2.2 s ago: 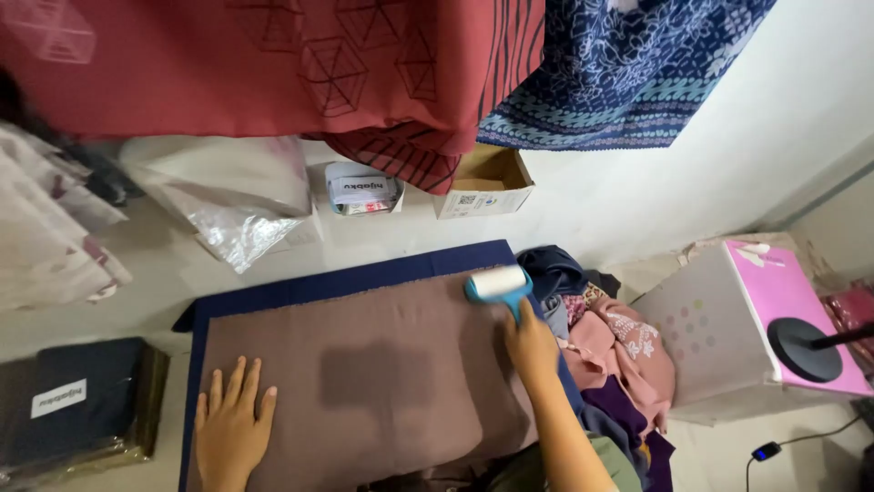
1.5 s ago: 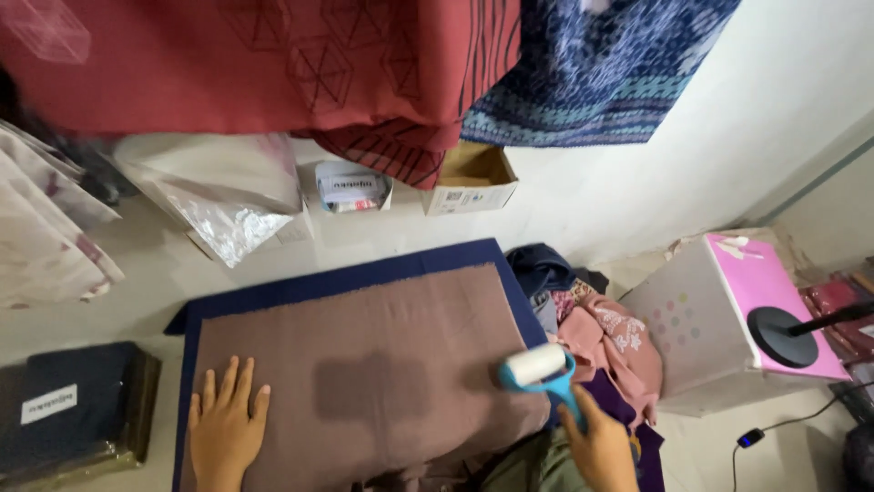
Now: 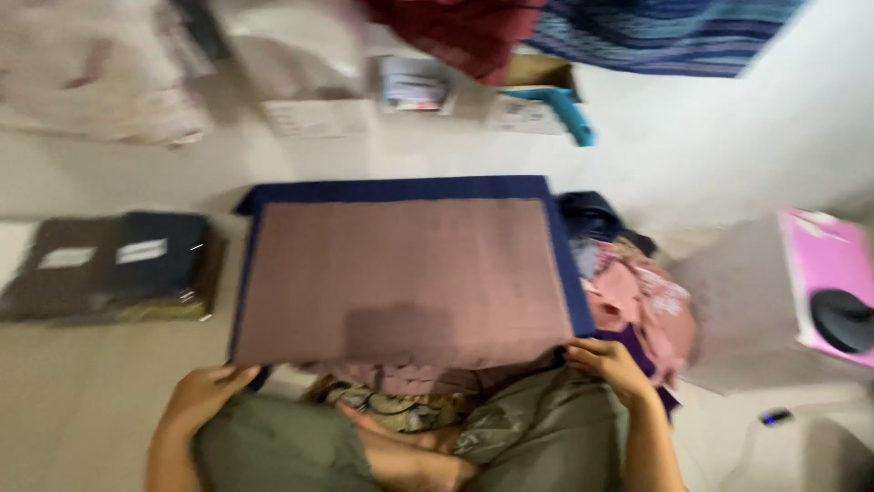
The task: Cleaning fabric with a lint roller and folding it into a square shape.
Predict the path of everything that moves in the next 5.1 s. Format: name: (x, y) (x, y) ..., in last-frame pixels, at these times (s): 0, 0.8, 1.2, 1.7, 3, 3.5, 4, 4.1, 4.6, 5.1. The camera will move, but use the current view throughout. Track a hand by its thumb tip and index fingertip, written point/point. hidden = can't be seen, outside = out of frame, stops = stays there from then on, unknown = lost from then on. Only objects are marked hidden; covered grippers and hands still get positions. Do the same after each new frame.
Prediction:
mauve-brown fabric: (403, 284) (404, 289) (408, 295) (412, 265) (407, 270) (405, 284) (401, 280) (406, 281) (416, 279) (418, 278)
left hand: (253, 373)/(239, 379) (232, 380)/(231, 389) (198, 276)/(198, 267) (229, 177)/(224, 177) (276, 200)/(260, 184) (254, 353)/(231, 358) (221, 328)/(220, 340) (209, 330)/(209, 333) (218, 380)/(223, 369) (273, 366)/(257, 383)
right hand: (576, 352)/(568, 344) (564, 351)/(564, 355) (599, 249)/(600, 243) (578, 160)/(574, 160) (532, 202)/(540, 204) (557, 321)/(565, 334) (571, 318)/(567, 320) (579, 317)/(573, 317) (580, 326)/(573, 328) (558, 365)/(564, 368)

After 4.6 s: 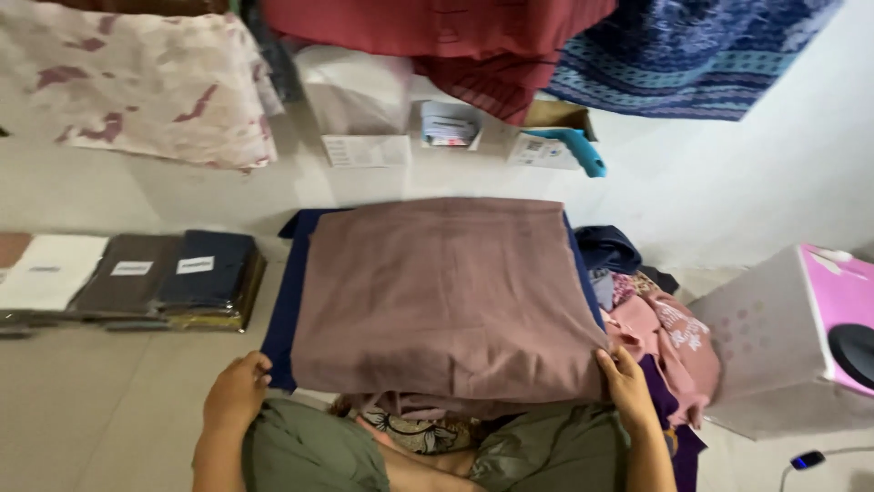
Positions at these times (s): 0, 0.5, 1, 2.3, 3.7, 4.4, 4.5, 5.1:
mauve-brown fabric: (444, 303) (446, 301) (439, 295) (447, 333) (468, 203) (448, 216) (447, 233) (442, 274)
left hand: (260, 382)/(265, 372) (310, 373)/(293, 389) (266, 261)/(257, 258) (272, 360)/(271, 362) (256, 83)/(262, 97) (252, 125)/(252, 133) (276, 161)/(275, 174) (325, 287)/(305, 291)
right hand: (602, 355)/(595, 357) (580, 393)/(586, 397) (615, 279)/(607, 289) (626, 393)/(616, 392) (682, 108)/(678, 106) (656, 149)/(657, 159) (629, 194)/(629, 206) (550, 308)/(565, 301)

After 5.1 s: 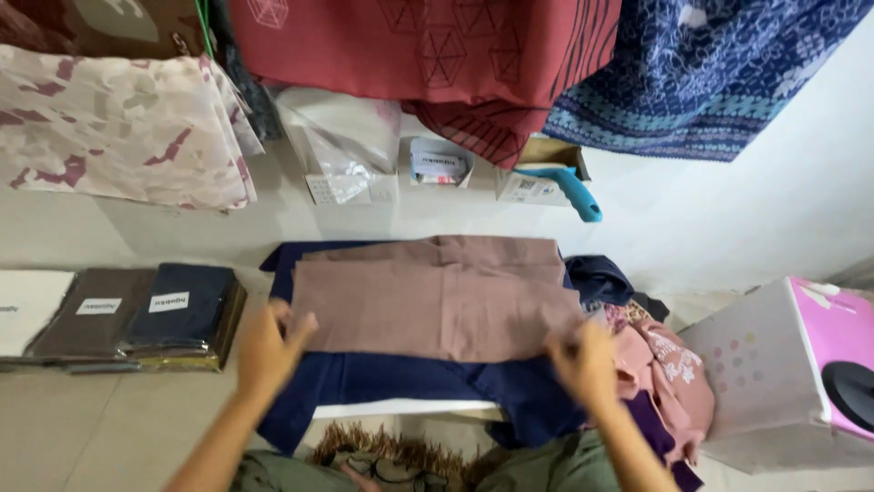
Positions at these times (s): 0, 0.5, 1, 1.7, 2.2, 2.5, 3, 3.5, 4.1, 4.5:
mauve-brown fabric: (437, 301) (439, 296) (439, 296) (436, 296) (439, 376) (433, 376) (434, 347) (435, 353) (436, 340) (437, 328)
navy blue cloth: (423, 380) (427, 383) (425, 382) (269, 332) stops
left hand: (312, 320)/(291, 324) (283, 444)/(286, 435) (293, 426)/(294, 417) (266, 341)/(256, 325) (237, 460)/(256, 439) (263, 440)/(243, 479) (276, 423)/(261, 412) (261, 455)/(261, 441) (310, 272)/(295, 281) (327, 328)/(323, 316)
right hand: (551, 340)/(567, 333) (550, 441)/(537, 438) (540, 447)/(541, 445) (620, 350)/(614, 348) (657, 474)/(658, 472) (601, 438)/(602, 467) (582, 408)/(592, 417) (622, 438)/(629, 449) (538, 284)/(542, 282) (523, 281)/(526, 276)

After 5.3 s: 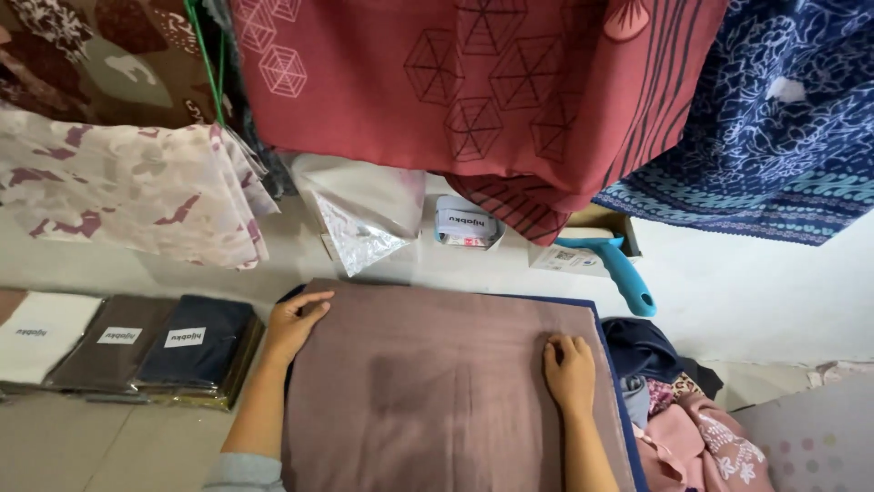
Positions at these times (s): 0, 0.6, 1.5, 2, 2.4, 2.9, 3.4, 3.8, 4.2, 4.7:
mauve-brown fabric: (444, 394) (446, 386) (444, 420) (442, 414) (449, 389) (446, 408) (445, 406) (451, 403) (450, 388) (447, 382)
left hand: (327, 309)/(329, 297) (328, 296)/(316, 284) (314, 373)/(320, 366) (331, 328)/(320, 315) (314, 273)/(301, 250) (303, 368)/(321, 340) (319, 336)/(314, 315) (316, 356)/(316, 333) (329, 286)/(331, 270) (322, 270)/(319, 263)
right hand: (549, 349)/(551, 342) (567, 330)/(572, 331) (586, 388)/(590, 366) (569, 339)/(573, 335) (622, 293)/(620, 282) (596, 368)/(593, 370) (576, 348)/(584, 326) (589, 369)/(587, 352) (583, 321)/(590, 294) (586, 305)/(595, 294)

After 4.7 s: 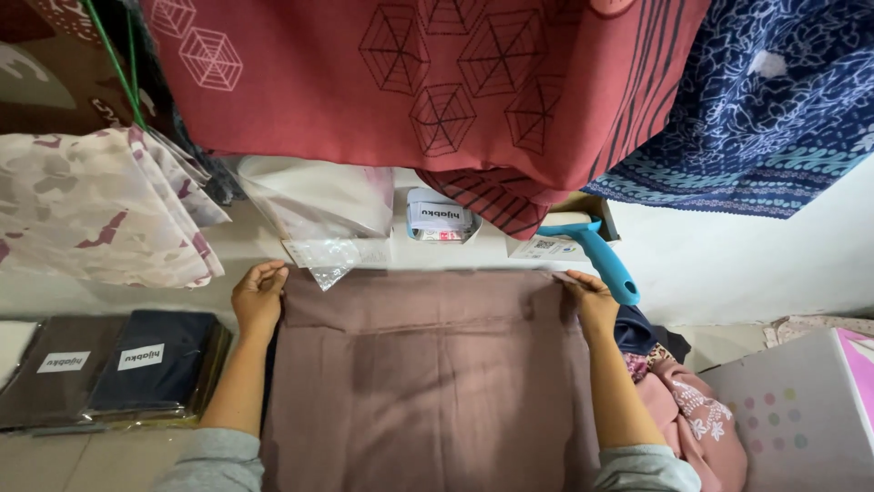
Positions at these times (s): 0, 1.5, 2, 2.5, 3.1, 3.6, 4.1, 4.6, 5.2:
blue lint roller: (584, 238) (516, 316) (317, 318) (446, 471) (412, 358) (475, 372) (493, 419) (513, 324) (573, 482)
mauve-brown fabric: (430, 383) (429, 408) stops
left hand: (284, 272)/(279, 266) (294, 360)/(297, 346) (286, 398)/(279, 372) (287, 399)/(279, 374) (286, 402)/(276, 378) (352, 405)/(334, 373) (346, 406)/(329, 374) (343, 403)/(327, 369) (341, 405)/(324, 369)
right hand: (563, 283)/(572, 272) (585, 386)/(577, 361) (325, 351)/(325, 324) (440, 471)/(440, 439) (417, 412)/(417, 371) (480, 427)/(482, 385) (497, 486)/(499, 438) (512, 368)/(521, 335) outside

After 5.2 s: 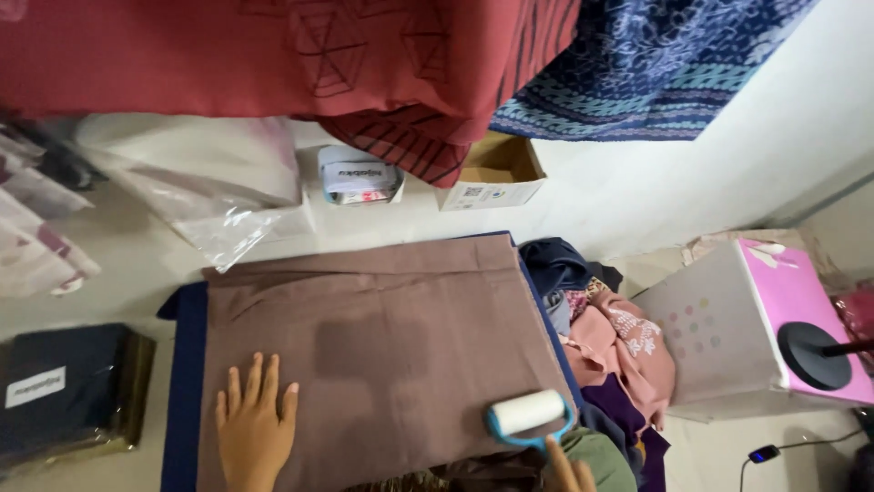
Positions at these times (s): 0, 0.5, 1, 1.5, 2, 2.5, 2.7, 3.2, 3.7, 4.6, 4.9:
blue lint roller: (534, 424) (504, 265) (563, 397) (287, 373) (525, 337) (355, 414) (297, 435) (565, 361) (545, 179) (509, 174) (509, 174)
mauve-brown fabric: (382, 366) (382, 366) (382, 366) (382, 366) (382, 366) (382, 366) (382, 366) (382, 366) (382, 366) (390, 380) (392, 381)
left hand: (296, 392)/(272, 359) (293, 397)/(270, 364) (289, 393)/(271, 363) (248, 417)/(242, 385) (252, 417)/(244, 385) (247, 417)/(238, 386) (236, 419)/(229, 387) (252, 416)/(242, 385) (245, 427)/(224, 397) outside outside
right hand: (557, 459)/(549, 443) (505, 297)/(512, 271) (601, 446)/(588, 413) (313, 389)/(286, 384) (575, 355)/(550, 340) (385, 430)/(365, 421) (333, 443)/(299, 445) (610, 378)/(576, 367) (594, 245)/(590, 202) (585, 437)/(580, 417) (570, 437)/(571, 435)

